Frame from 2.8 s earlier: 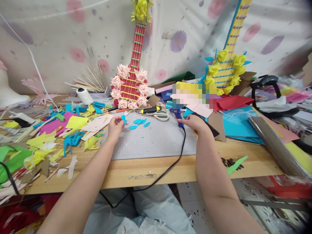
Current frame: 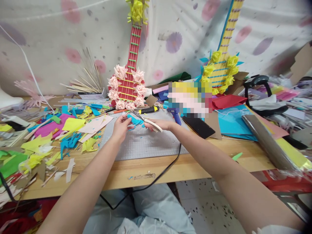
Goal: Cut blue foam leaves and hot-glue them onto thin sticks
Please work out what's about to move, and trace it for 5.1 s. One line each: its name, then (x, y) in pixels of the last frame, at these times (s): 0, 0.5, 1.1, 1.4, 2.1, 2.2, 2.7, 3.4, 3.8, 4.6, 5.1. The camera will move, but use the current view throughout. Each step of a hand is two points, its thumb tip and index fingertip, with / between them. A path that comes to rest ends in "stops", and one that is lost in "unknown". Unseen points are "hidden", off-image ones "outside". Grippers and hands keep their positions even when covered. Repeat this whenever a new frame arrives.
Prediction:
white-handled scissors: (147, 122) (149, 123) (149, 124) (149, 124) (150, 123) (148, 122) (127, 120) (128, 122) (131, 122) (134, 122) (145, 115)
blue foam leaf: (134, 120) (135, 120) (136, 121) (136, 121) (136, 122) (134, 121) (113, 120) (118, 121) stops
left hand: (133, 118)/(130, 116) (135, 118)/(132, 118) (135, 119)/(133, 118) (136, 120)/(134, 119) (134, 120)/(133, 120) (133, 120)/(131, 119) (112, 118)/(109, 117) (117, 119)/(114, 119) (119, 120)/(117, 119) stops
right hand: (143, 127)/(146, 129) (143, 126)/(149, 131) (144, 127)/(151, 130) (144, 128)/(152, 131) (145, 128)/(151, 130) (142, 128)/(150, 129) (122, 125)/(134, 124) (123, 126)/(130, 129) (125, 126)/(133, 129) (127, 127)/(137, 128) (143, 113)/(148, 110)

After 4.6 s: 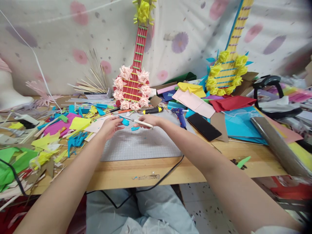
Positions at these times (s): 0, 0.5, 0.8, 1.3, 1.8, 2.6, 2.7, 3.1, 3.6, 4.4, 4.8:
white-handled scissors: (139, 122) (150, 116) (154, 115) (149, 127) (149, 127) (148, 126) (148, 126) (140, 121) (149, 112) (158, 111) (158, 111)
blue foam leaf: (125, 121) (124, 120) (125, 119) (133, 126) (133, 127) (133, 126) (133, 126) (118, 121) (117, 122) (122, 123) (130, 125)
left hand: (124, 119)/(121, 118) (124, 121)/(120, 119) (128, 120)/(124, 119) (133, 126)/(131, 124) (134, 126)/(132, 124) (133, 126)/(132, 124) (133, 126)/(132, 124) (125, 123)/(124, 123) (115, 122)/(115, 122) (120, 121)/(119, 123) (131, 127)/(127, 122)
right hand: (133, 127)/(141, 128) (148, 114)/(152, 110) (152, 114)/(157, 112) (146, 133)/(150, 126) (146, 133)/(149, 126) (147, 132)/(152, 125) (147, 132)/(152, 125) (140, 126)/(144, 119) (150, 113)/(152, 107) (167, 120)/(172, 123) (173, 117)/(178, 115)

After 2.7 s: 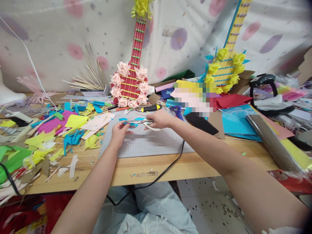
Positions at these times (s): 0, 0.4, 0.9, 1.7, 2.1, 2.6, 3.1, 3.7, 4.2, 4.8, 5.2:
blue hot glue gun: (178, 112) (178, 112) (178, 112) (175, 109) (177, 111) (150, 116) (143, 122) (143, 121) (143, 121) (182, 110) (177, 114)
white-handled scissors: (146, 124) (138, 118) (147, 109) (156, 108) stops
blue foam leaf: (131, 124) (115, 119) (115, 120) (120, 120) (128, 123) (126, 121) (126, 122) (126, 122) (126, 122) (123, 120) (115, 120)
left hand: (131, 123)/(130, 121) (123, 121)/(122, 120) (113, 120)/(112, 120) (117, 119)/(117, 121) (129, 125)/(125, 120) (127, 124)/(123, 122) (127, 124)/(123, 123) (127, 124)/(124, 122) (127, 124)/(123, 122) (123, 122)/(120, 121) (114, 122)/(111, 121)
right hand: (145, 130)/(150, 122) (138, 124)/(143, 117) (148, 110)/(151, 104) (165, 118)/(170, 121) (171, 114)/(176, 113) (146, 118)/(147, 121) (139, 125)/(140, 124) (139, 125)/(140, 122) (139, 125)/(140, 123) (176, 109)/(178, 111) (176, 108)/(188, 103)

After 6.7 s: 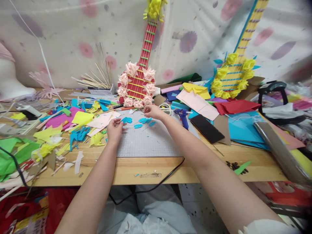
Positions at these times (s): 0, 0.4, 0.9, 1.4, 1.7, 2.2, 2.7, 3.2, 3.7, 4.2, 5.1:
blue foam leaf: (124, 120) (134, 123) (139, 127) (139, 127) (139, 127) (139, 126) (139, 127) (139, 126) (138, 126) (138, 126) (152, 110)
thin stick: (141, 112) (146, 117) (145, 123) (145, 124) (145, 124) (145, 124) (144, 125) (143, 125) (143, 124) (143, 124) (151, 119)
left hand: (125, 121)/(121, 120) (134, 124)/(131, 121) (139, 130)/(137, 125) (140, 129)/(138, 125) (140, 129)/(138, 125) (140, 129)/(139, 125) (139, 129)/(138, 124) (138, 127)/(137, 123) (138, 128)/(138, 124) (136, 125)/(135, 120) (144, 127)/(144, 127)
right hand: (145, 115)/(143, 114) (154, 121)/(151, 120) (149, 126)/(148, 127) (148, 126)/(147, 127) (148, 126)/(146, 126) (147, 126)/(146, 127) (146, 128)/(145, 128) (145, 127)/(144, 128) (145, 127)/(145, 130) (145, 126)/(146, 128) (155, 119)/(155, 120)

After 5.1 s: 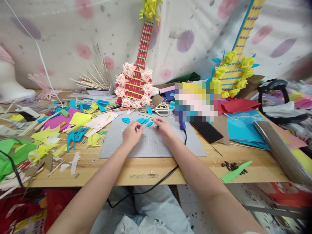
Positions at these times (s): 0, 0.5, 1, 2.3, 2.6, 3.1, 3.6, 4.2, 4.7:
blue foam leaf: (149, 110) (147, 112) (147, 114) (150, 130) stops
left hand: (141, 127)/(142, 127) (152, 126)/(152, 127) (146, 128)/(146, 129) (122, 120)/(124, 116) (124, 120)/(127, 117) (118, 116)/(119, 111) (126, 122)/(127, 116) (133, 124)/(134, 123) (134, 126)/(134, 122)
right hand: (152, 119)/(152, 120) (150, 121)/(150, 123) (150, 121)/(150, 121) (160, 120)/(160, 119) (160, 120)/(160, 120) (159, 120)/(159, 120) (157, 122)/(156, 122) stops

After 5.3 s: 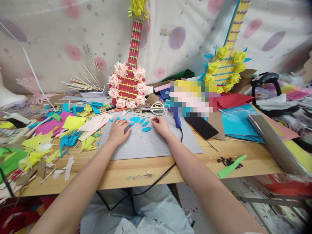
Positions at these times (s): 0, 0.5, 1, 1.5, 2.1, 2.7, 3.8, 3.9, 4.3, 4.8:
blue foam leaf: (128, 129) (123, 122) stops
thin stick: (145, 116) (145, 117) (145, 116) (145, 117) (141, 121) (146, 116) (146, 115) (146, 115) (141, 114) (140, 125)
left hand: (130, 129)/(132, 124) (136, 127)/(139, 121) (137, 133)/(143, 125) (111, 124)/(110, 117) (121, 127)/(124, 122) (119, 126)/(121, 121) (102, 98)/(103, 102) (97, 94)/(99, 96) (120, 111)/(122, 109) (136, 132)/(137, 131)
right hand: (153, 121)/(152, 121) (152, 122)/(151, 122) (152, 122)/(151, 122) (152, 122)/(151, 122) (145, 132)/(144, 127) (153, 118)/(153, 120) (154, 118)/(155, 120) (154, 118)/(155, 120) (149, 119)/(148, 120) (143, 125)/(145, 127)

